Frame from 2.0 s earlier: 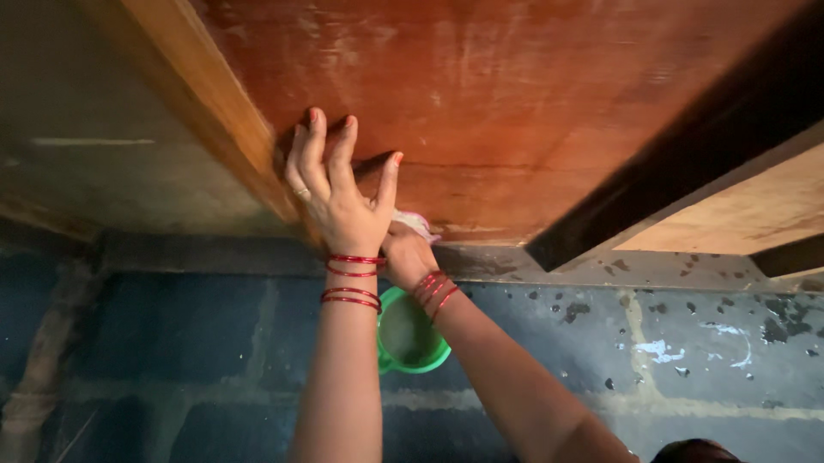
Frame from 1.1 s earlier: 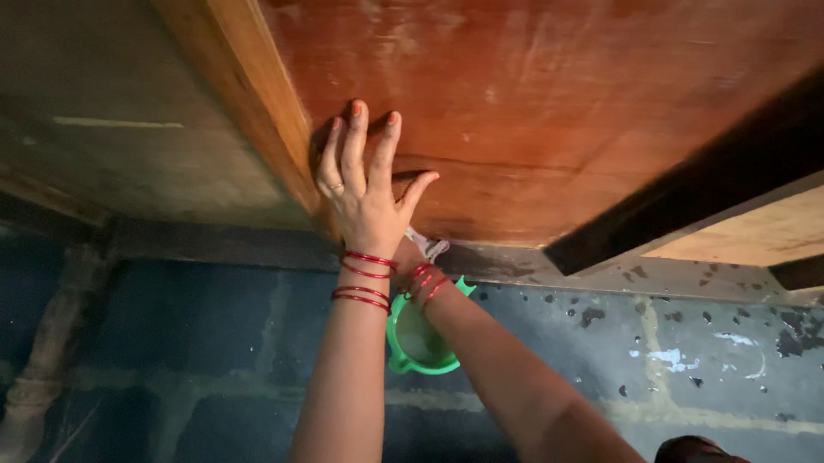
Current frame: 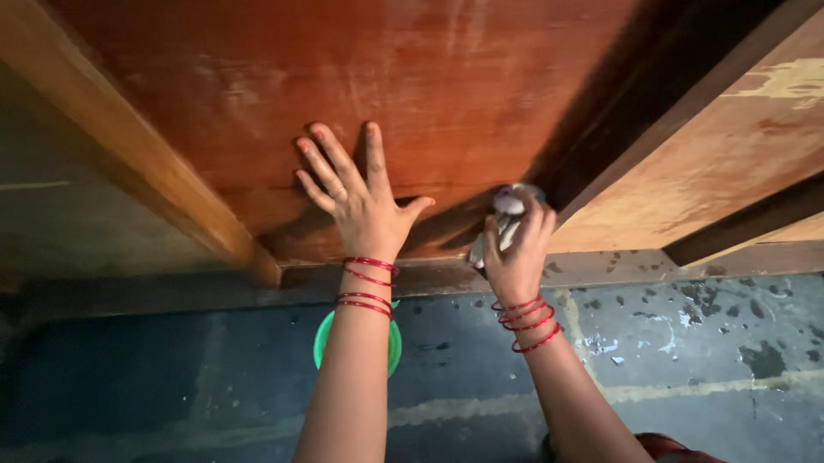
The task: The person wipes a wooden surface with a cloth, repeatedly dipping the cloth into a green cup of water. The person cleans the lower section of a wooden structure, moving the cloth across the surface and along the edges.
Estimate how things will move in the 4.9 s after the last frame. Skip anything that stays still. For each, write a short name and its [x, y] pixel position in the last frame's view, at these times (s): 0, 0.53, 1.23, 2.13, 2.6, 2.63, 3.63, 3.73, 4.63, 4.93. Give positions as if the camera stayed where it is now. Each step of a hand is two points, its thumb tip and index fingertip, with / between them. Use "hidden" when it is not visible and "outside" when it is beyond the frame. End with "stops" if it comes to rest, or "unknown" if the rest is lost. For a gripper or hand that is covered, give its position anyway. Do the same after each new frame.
white cloth with pink edging: [506, 216] [485, 241] [446, 261] [435, 273] [440, 275] [441, 275] [494, 286] [502, 269] [491, 276] [499, 264]
left hand: [432, 199]/[369, 122] [433, 200]/[372, 128] [336, 222]/[292, 165] [390, 223]/[299, 178] [414, 233]/[386, 180] [420, 235]/[398, 182] [468, 281]/[462, 277] [470, 260]/[462, 253] [489, 269]/[479, 265] [495, 264]/[488, 258]
right hand: [491, 224]/[520, 196] [471, 260]/[483, 236] [431, 290]/[434, 258] [450, 295]/[459, 266] [443, 295]/[464, 263] [443, 296]/[465, 264] [527, 281]/[536, 267] [539, 274]/[555, 261] [515, 271]/[513, 260] [512, 274]/[523, 256]

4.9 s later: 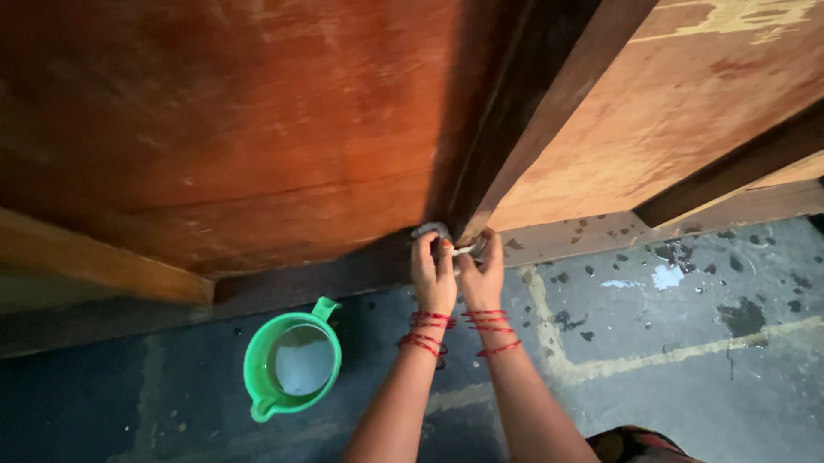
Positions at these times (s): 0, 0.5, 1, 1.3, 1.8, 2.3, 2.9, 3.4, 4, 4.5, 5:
white cloth with pink edging: [451, 244] [448, 254] [478, 183] [466, 215] [442, 258] [530, 246] [486, 247] [575, 232] [471, 253] [416, 258] [287, 260]
green plastic mug: [292, 361] [292, 361] [292, 361] [292, 361] [292, 361] [292, 361] [292, 361] [292, 361] [292, 361] [310, 352] [310, 348]
left hand: [445, 246]/[439, 239] [440, 252]/[433, 245] [475, 189]/[460, 175] [461, 220]/[443, 207] [450, 276]/[435, 262] [470, 259]/[453, 261] [468, 240]/[425, 227] [464, 250]/[431, 231] [454, 264]/[438, 239] [332, 323]/[306, 301] [270, 284]/[269, 263]
right hand: [466, 254]/[477, 233] [455, 262]/[461, 241] [499, 197]/[509, 169] [473, 232]/[484, 199] [456, 271]/[465, 246] [547, 244]/[564, 233] [503, 251]/[500, 237] [570, 241]/[588, 216] [439, 264]/[467, 251] [403, 275]/[417, 268] [290, 249]/[289, 239]

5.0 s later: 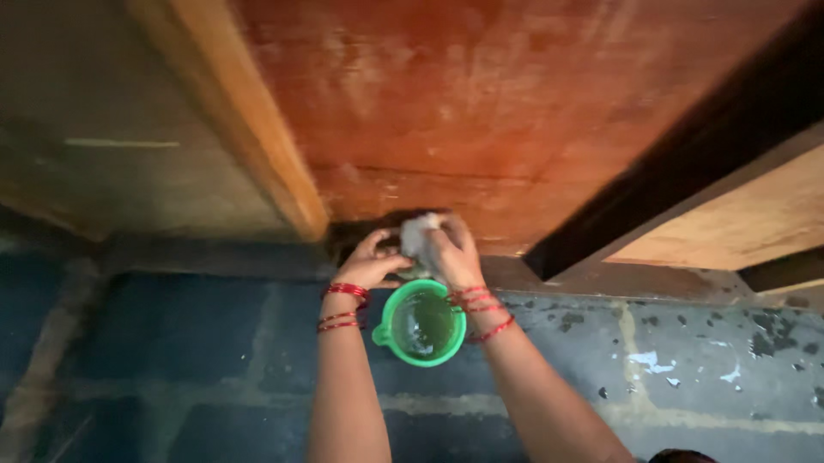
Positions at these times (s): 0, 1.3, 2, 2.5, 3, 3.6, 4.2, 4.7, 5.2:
white cloth with pink edging: [421, 242] [282, 240] [253, 218] outside outside outside outside outside outside
green plastic mug: [424, 323] [363, 320] [284, 379] stops
left hand: [401, 259]/[399, 242] [285, 242]/[263, 236] [212, 173]/[230, 180] outside outside outside [141, 90]/[98, 34] [155, 113]/[104, 47] outside
right hand: [427, 232]/[426, 224] [384, 292]/[397, 305] [268, 222]/[282, 205] unknown

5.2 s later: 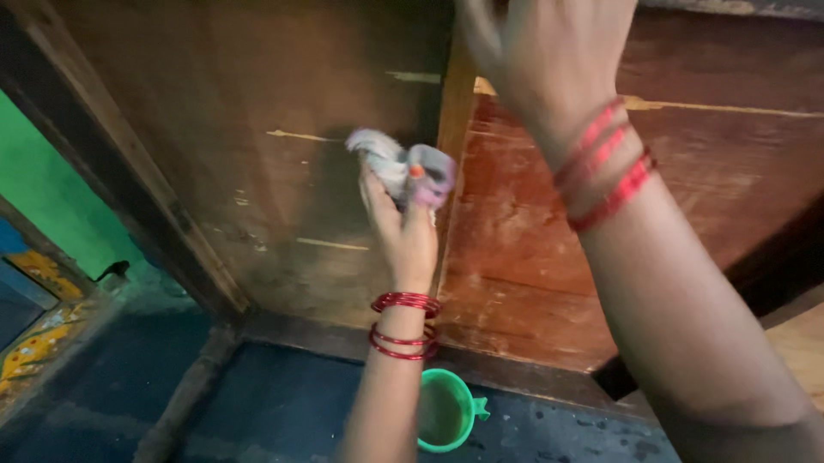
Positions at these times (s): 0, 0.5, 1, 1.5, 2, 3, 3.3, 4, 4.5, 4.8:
white cloth with pink edging: [406, 170] [349, 34] [549, 40] [563, 21] [564, 41] outside outside outside outside outside
left hand: [408, 169]/[371, 146] outside outside outside outside outside/[758, 4] outside outside outside outside

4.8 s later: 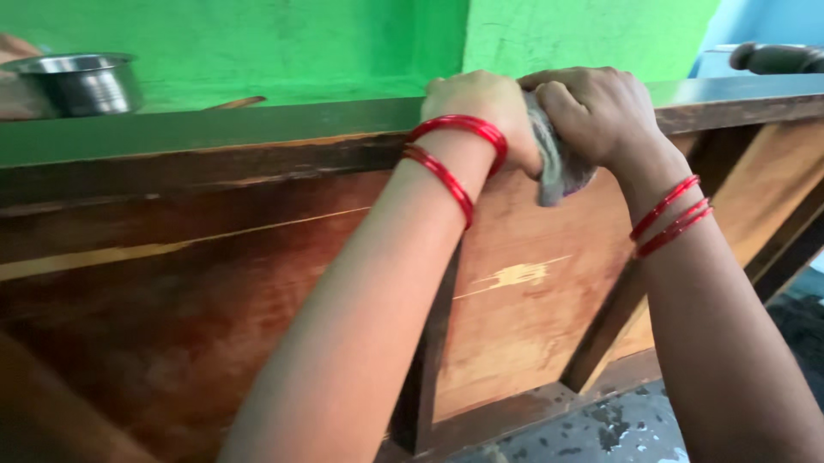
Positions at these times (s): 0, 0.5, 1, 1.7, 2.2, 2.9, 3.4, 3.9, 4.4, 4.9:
white cloth with pink edging: [556, 152] [673, 127] [607, 151] [411, 165] [283, 163] [19, 172] outside outside outside outside
left hand: [540, 179]/[504, 129] [542, 183]/[496, 133] [517, 177]/[497, 141] [347, 190]/[328, 121] [157, 194]/[142, 138] outside outside outside outside outside
right hand: [552, 90]/[530, 87] [697, 74]/[673, 77] [599, 110]/[592, 113] [356, 101]/[370, 126] [162, 110]/[211, 139] outside outside/[51, 54] outside outside outside

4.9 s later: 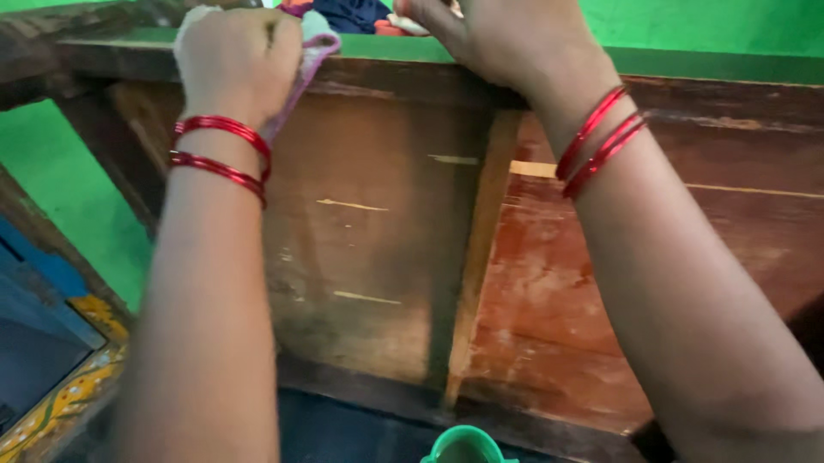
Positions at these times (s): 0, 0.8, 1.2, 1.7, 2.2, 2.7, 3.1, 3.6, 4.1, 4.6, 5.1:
white cloth with pink edging: [273, 64] [158, 75] [140, 54] [277, 80] [422, 91] [407, 71] [452, 91] [302, 58] [411, 76] [511, 93] [519, 87]
left hand: [278, 27]/[282, 43] [149, 36]/[154, 49] [188, 50]/[194, 48] [388, 56]/[390, 46] [584, 75]/[575, 55] [486, 79]/[474, 31] [590, 95]/[586, 39] [345, 50]/[332, 22] [547, 34]/[519, 62] [667, 82]/[653, 65] [634, 91]/[649, 44]
right hand: [403, 22]/[433, 22] [313, 101]/[339, 43] [319, 12]/[348, 31] outside outside [548, 6]/[549, 30] outside outside/[579, 19] outside outside outside

